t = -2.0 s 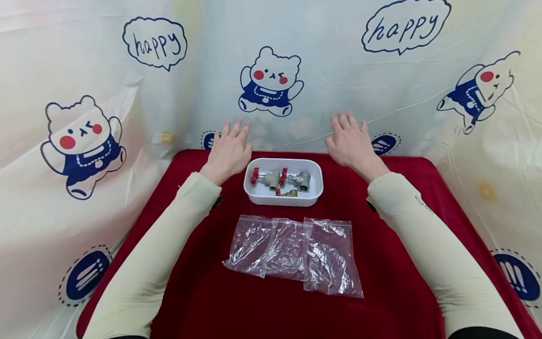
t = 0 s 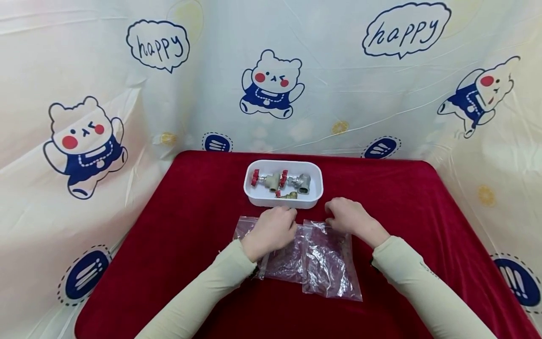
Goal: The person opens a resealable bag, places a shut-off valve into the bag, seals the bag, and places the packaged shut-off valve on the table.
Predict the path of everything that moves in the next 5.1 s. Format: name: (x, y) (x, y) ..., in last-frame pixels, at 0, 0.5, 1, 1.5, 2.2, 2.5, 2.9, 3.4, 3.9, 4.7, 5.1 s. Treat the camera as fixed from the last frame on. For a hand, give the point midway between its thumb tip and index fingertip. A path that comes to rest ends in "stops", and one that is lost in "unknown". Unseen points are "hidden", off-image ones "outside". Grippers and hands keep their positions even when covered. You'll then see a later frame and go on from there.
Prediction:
clear resealable bag: (329, 261) (329, 261) (330, 260) (330, 262) (341, 239) (342, 225) (327, 226) (322, 223) (318, 229) (324, 229) (323, 228)
clear resealable bag: (285, 256) (285, 256) (285, 256) (285, 256) (285, 256) (296, 256) (298, 250) stops
left hand: (285, 223) (299, 231) (303, 230) (308, 234) (319, 228) (324, 219) (321, 207) (313, 210) (316, 213) (315, 217) (316, 218)
right hand: (321, 219) (324, 227) (325, 227) (331, 228) (345, 208) (342, 205) (325, 215) (312, 217) (314, 219) stops

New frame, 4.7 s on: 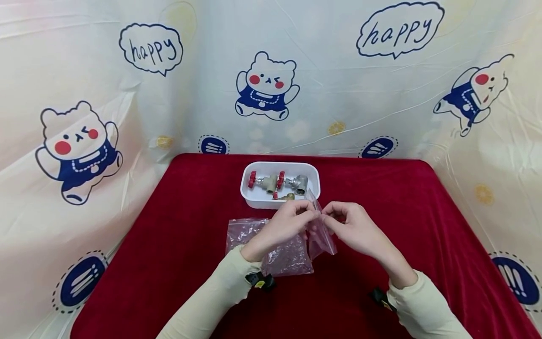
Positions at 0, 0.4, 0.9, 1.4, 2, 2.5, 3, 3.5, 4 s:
clear resealable bag: (319, 231) (318, 230) (318, 229) (320, 231) (318, 230) (319, 224) (326, 222) (325, 213) (324, 205)
left hand: (311, 219) (311, 220) (311, 219) (308, 223) (304, 220) (288, 214) (300, 206) (315, 220) (311, 212)
right hand: (312, 221) (312, 220) (310, 221) (314, 223) (313, 217) (326, 216) (326, 214) (322, 209) (329, 197)

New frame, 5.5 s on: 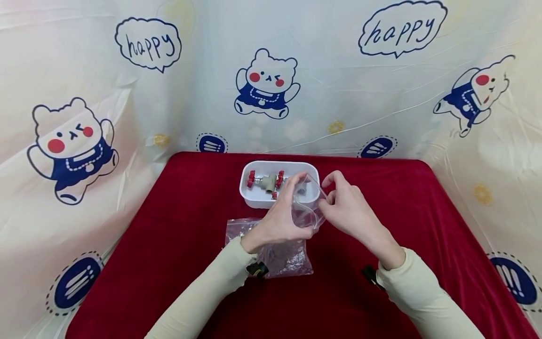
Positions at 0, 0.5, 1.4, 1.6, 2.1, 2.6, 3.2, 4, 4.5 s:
clear resealable bag: (305, 209) (301, 206) (292, 211) (290, 212) (288, 213) (283, 213) (281, 213) (286, 214) (285, 213)
left hand: (303, 201) (300, 199) (294, 202) (293, 202) (290, 202) (285, 200) (281, 195) (285, 195) (285, 195)
right hand: (316, 194) (302, 193) (294, 232) (289, 227) (289, 222) (287, 197) (300, 179) (295, 184) (294, 181)

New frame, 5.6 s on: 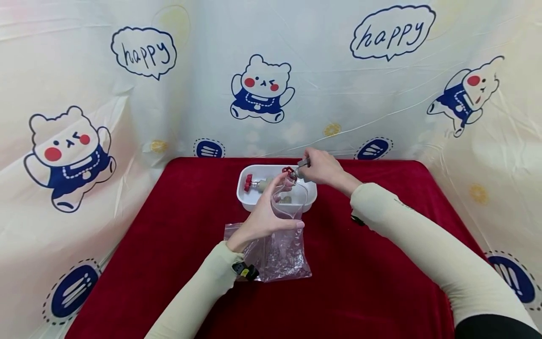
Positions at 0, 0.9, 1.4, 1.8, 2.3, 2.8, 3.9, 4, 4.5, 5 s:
clear resealable bag: (287, 212) (288, 212) (288, 212) (288, 212) (288, 213) (290, 215) (293, 218) (293, 219) (292, 224) (290, 228)
silver shut-off valve with red handwheel: (299, 169) (310, 154) (305, 153) (294, 171) (290, 184) (287, 193) (286, 209) (287, 210) (286, 214) (283, 212)
right hand: (295, 167) (303, 146) (299, 139) (286, 155) (282, 167) (280, 180) (286, 199) (286, 200) (285, 208) (283, 210)

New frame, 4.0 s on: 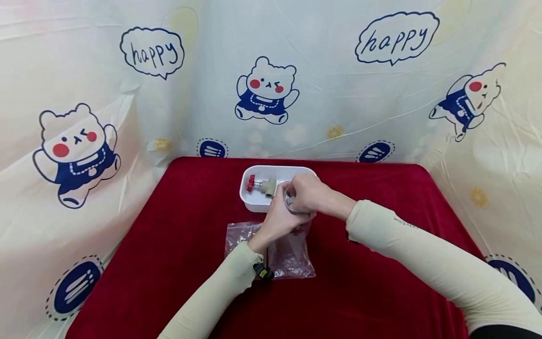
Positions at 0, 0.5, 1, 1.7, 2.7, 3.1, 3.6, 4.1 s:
silver shut-off valve with red handwheel: (295, 208) (294, 212) (291, 211) (287, 209) (292, 223) (293, 229) (297, 234) (293, 235)
clear resealable bag: (290, 255) (290, 255) (290, 255) (290, 255) (290, 255) (300, 253) stops
left hand: (296, 197) (296, 202) (294, 204) (287, 195) (282, 194) (279, 195) (273, 207) (265, 210)
right hand: (291, 200) (289, 208) (286, 210) (286, 203) (301, 225) (313, 220) (322, 214) (318, 206)

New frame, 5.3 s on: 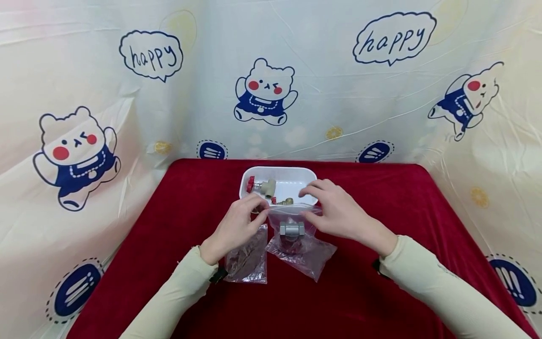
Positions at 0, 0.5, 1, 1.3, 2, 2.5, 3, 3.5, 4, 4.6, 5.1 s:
right hand: (293, 207) (263, 210) (266, 210) (267, 210) (271, 211) (274, 210) (279, 210) (283, 211) (288, 211) (294, 211) (294, 211)

